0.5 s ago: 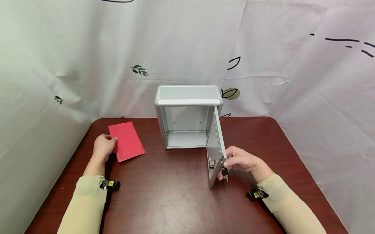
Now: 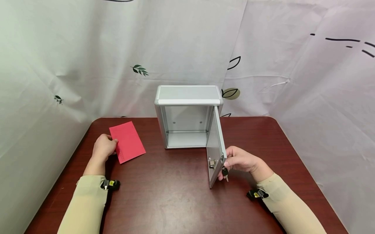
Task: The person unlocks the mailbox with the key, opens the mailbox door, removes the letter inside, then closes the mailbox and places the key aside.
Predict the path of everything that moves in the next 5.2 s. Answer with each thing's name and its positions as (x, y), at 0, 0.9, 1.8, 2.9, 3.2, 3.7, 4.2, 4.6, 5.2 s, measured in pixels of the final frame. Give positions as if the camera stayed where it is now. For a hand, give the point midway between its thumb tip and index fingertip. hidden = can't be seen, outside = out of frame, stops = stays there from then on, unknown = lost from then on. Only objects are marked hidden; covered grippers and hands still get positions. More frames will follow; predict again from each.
silver mailbox door: (216, 146) (215, 146) (215, 145) (215, 145) (215, 145) (213, 146) (209, 145) (206, 145) (202, 142)
bunch of black-headed keys: (225, 172) (225, 172) (225, 171) (225, 171) (224, 171) (222, 171) (215, 170) (209, 170) (203, 168)
left hand: (108, 141) (113, 130) (151, 126) (160, 123) stops
right hand: (221, 171) (220, 171) (221, 170) (221, 170) (221, 170) (218, 170) (210, 168) (204, 168) (198, 166)

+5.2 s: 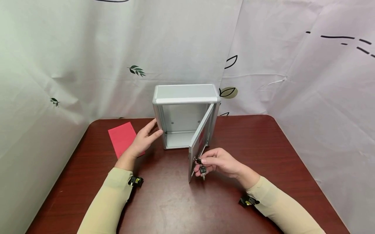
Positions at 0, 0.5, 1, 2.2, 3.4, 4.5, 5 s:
silver mailbox door: (200, 142) (195, 139) (191, 135) (187, 129) stops
bunch of black-headed keys: (202, 168) (192, 164) (184, 158) (174, 147) (172, 143) stops
right hand: (196, 166) (186, 162) (178, 156) (168, 143) (166, 137) stops

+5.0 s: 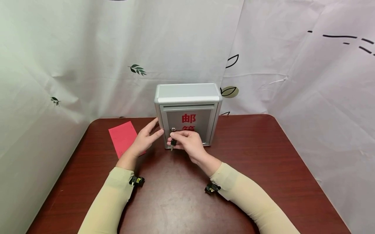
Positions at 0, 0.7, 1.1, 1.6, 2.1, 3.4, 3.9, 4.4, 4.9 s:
bunch of black-headed keys: (173, 141) (174, 139) (174, 135) (174, 134) (174, 134) (174, 136) (173, 139) (173, 140) (180, 149)
right hand: (166, 135) (167, 135) (168, 136) (169, 136) (169, 136) (169, 138) (168, 141) (168, 144) (173, 145)

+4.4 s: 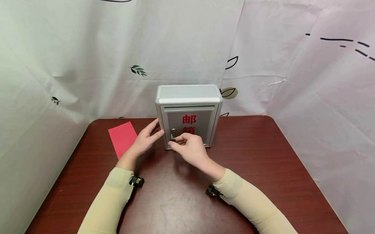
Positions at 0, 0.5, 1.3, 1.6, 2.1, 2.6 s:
bunch of black-headed keys: (173, 140) (180, 149) (190, 161) (191, 163) (191, 165) (186, 165)
right hand: (168, 144) (173, 146) (183, 158) (184, 160) (186, 162) (188, 163)

